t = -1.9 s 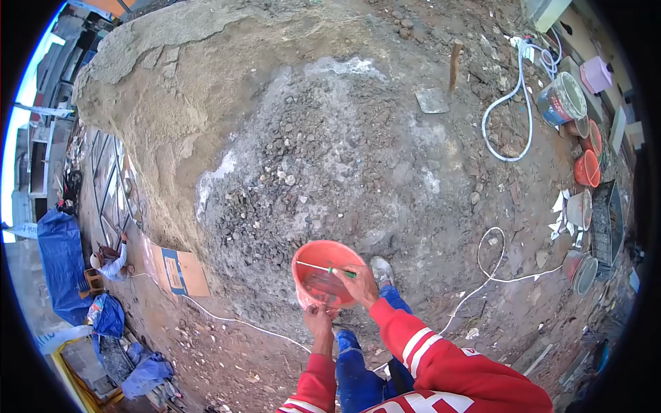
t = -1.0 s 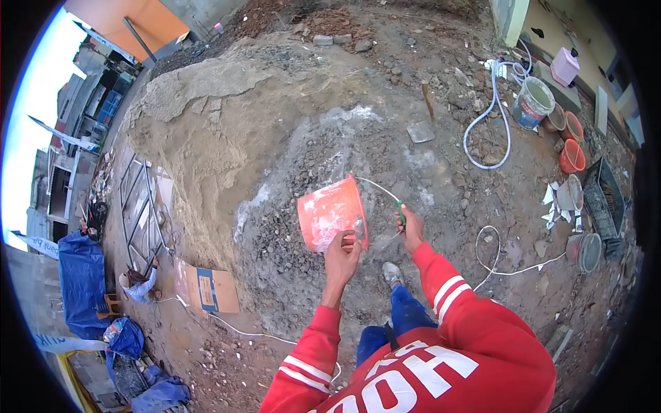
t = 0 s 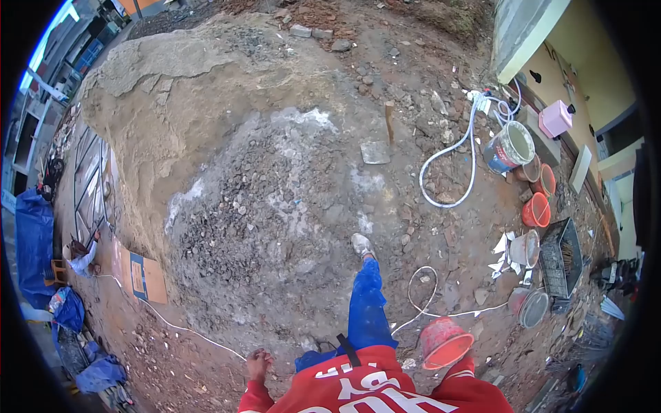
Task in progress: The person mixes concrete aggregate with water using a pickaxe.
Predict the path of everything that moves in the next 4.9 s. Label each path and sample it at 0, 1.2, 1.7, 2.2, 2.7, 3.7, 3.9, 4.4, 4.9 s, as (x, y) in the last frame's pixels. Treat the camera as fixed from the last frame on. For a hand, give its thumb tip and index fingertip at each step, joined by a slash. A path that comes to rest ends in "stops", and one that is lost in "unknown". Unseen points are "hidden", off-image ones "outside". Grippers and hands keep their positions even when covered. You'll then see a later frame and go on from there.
cement-stained pinkish-red bucket: (445, 343) hidden hidden (415, 315) stops
wooden-handled hoe (pickaxe): (388, 130) (379, 170) (300, 310) (207, 332) (246, 316) (213, 316) (190, 316) (228, 315) (248, 289)
left hand: (263, 352)/(264, 349) (332, 323)/(329, 321) (280, 312)/(294, 311) (209, 328)/(208, 332) (251, 314)/(249, 318) (200, 312)/(201, 315) (190, 312)/(187, 316) (234, 314)/(229, 320) (233, 291)/(236, 293)
right hand: (443, 268)/(445, 273) (380, 192)/(381, 192) (347, 359)/(347, 350) (231, 342)/(232, 339) (262, 336)/(263, 335) (256, 328)/(254, 322) (213, 325)/(213, 320) (247, 332)/(252, 330) (249, 284)/(255, 281)

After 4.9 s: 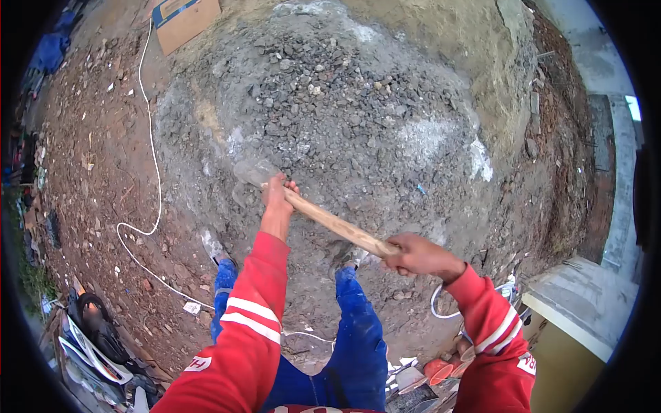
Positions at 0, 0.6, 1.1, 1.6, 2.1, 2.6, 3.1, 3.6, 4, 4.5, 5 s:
wooden-handled hoe (pickaxe): (318, 214) (213, 187) (281, 239) (392, 250) (156, 131) (168, 170) (250, 224) (386, 249) (175, 134) (188, 153) (267, 240)
left hand: (282, 177)/(283, 182) (221, 177)/(212, 178) (293, 248)/(279, 244) (392, 240)/(393, 248) (168, 135)/(154, 126) (177, 181)/(173, 179) (265, 234)/(263, 235) (391, 237)/(390, 244) (184, 123)/(169, 120) (200, 167)/(193, 164) (280, 267)/(279, 269)
right hand: (385, 263)/(386, 261) (269, 260)/(272, 246) (306, 299)/(313, 290) (473, 318)/(479, 308) (170, 207)/(174, 205) (169, 211)/(166, 213) (256, 263)/(256, 267) (465, 315)/(470, 303) (191, 209)/(195, 206) (190, 189)/(188, 192) (270, 292)/(270, 293)

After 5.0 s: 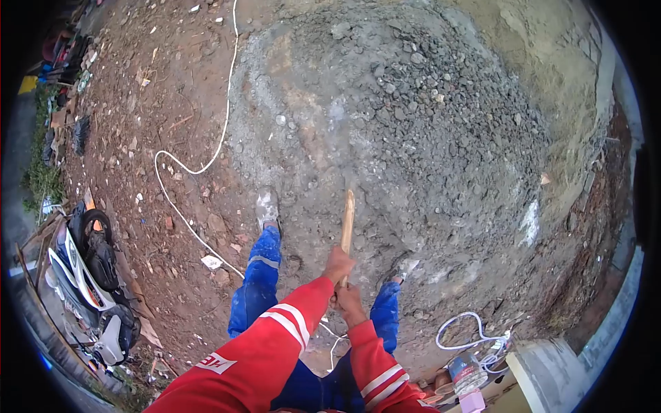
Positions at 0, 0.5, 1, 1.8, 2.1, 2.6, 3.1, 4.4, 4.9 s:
wooden-handled hoe (pickaxe): (347, 229) (473, 287) (447, 307) (361, 275) (358, 247) (388, 275) (470, 301) (402, 296) (439, 306)
left hand: (349, 261)/(346, 262) (462, 236)/(456, 240) (460, 295)/(456, 299) (372, 277)/(366, 276) (371, 248)/(361, 249) (394, 278)/(381, 273) (455, 274)/(453, 275) (408, 291)/(395, 289) (435, 290)/(430, 289)
right hand: (335, 285)/(334, 286) (493, 345)/(489, 339) (464, 365)/(471, 356) (393, 325)/(395, 315) (394, 295)/(398, 282) (398, 323)/(405, 316) (501, 330)/(497, 329) (424, 335)/(430, 326) (458, 338)/(458, 338)

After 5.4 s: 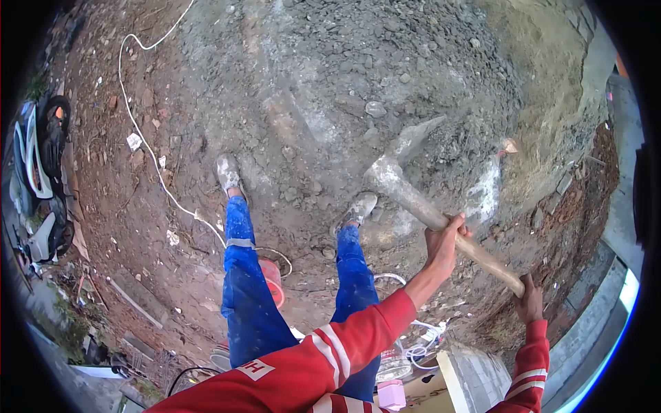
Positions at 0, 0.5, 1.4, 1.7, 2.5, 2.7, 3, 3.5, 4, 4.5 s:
wooden-handled hoe (pickaxe): (442, 225) (280, 169) (383, 226) (468, 218) (285, 196) (275, 161) (293, 187) (307, 225) (361, 247) (497, 240)
left hand: (459, 213)/(454, 218) (288, 163)/(279, 163) (369, 189)/(365, 192) (480, 208)/(477, 212) (283, 196)/(277, 194) (274, 160)/(266, 158) (296, 184)/(285, 176) (314, 219)/(309, 219) (388, 185)/(381, 188) (532, 281)/(541, 260)
right hand: (516, 296)/(522, 282) (319, 226)/(326, 213) (439, 299)/(435, 290) (526, 294)/(531, 284) (299, 276)/(307, 262) (293, 240)/(300, 228) (281, 255)/(289, 248) (290, 276)/(288, 276) (417, 337)/(421, 325) (495, 272)/(493, 278)

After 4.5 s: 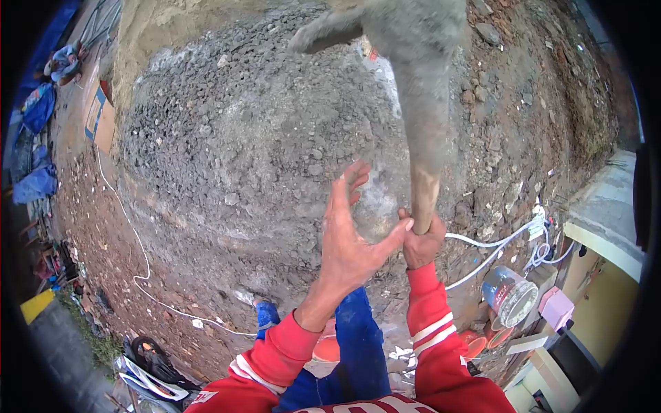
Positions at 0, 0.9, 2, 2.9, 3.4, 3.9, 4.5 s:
wooden-handled hoe (pickaxe): (426, 139) (495, 226) (447, 213) (453, 208) stops
left hand: (397, 211)/(370, 176) (295, 329)/(284, 320) (245, 364)/(250, 351) (186, 338)/(187, 333) (384, 412)/(389, 403) (427, 381)/(427, 373) (493, 356)/(491, 351)
right hand: (403, 212)/(412, 218) (467, 205)/(467, 211) (476, 226)/(467, 224) (271, 392)/(269, 391) outside/(325, 411) (424, 405)/(425, 403) (444, 395)/(442, 392)

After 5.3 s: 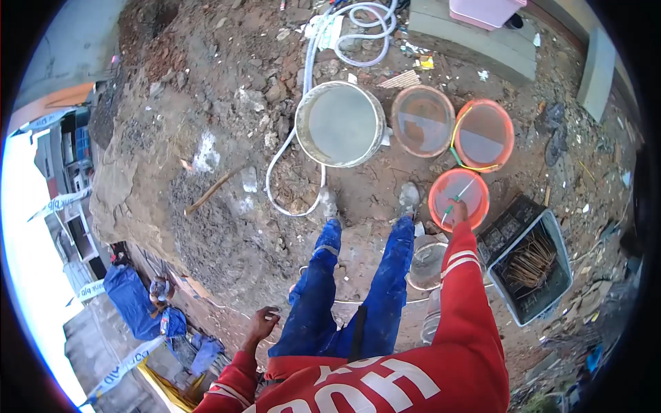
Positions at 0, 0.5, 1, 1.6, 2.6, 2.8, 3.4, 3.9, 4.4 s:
orange bucket with green handle grip: (459, 199) (450, 210) (326, 242) (220, 289) (183, 258) (186, 259) (212, 265) (198, 269) (222, 268)
left hand: (278, 316)/(276, 310) (289, 333)/(289, 328) (269, 324)/(271, 320) (225, 313)/(232, 314) (185, 269)/(186, 264) (189, 271)/(189, 268) (206, 287)/(211, 281) (201, 285)/(205, 282) (212, 288)/(216, 285)
right hand: (448, 198)/(449, 197) (444, 213)/(448, 224) (297, 285)/(303, 280) (194, 325)/(193, 319) (170, 283)/(167, 278) (171, 284)/(170, 280) (194, 282)/(195, 276) (187, 291)/(185, 287) (198, 284)/(200, 277)

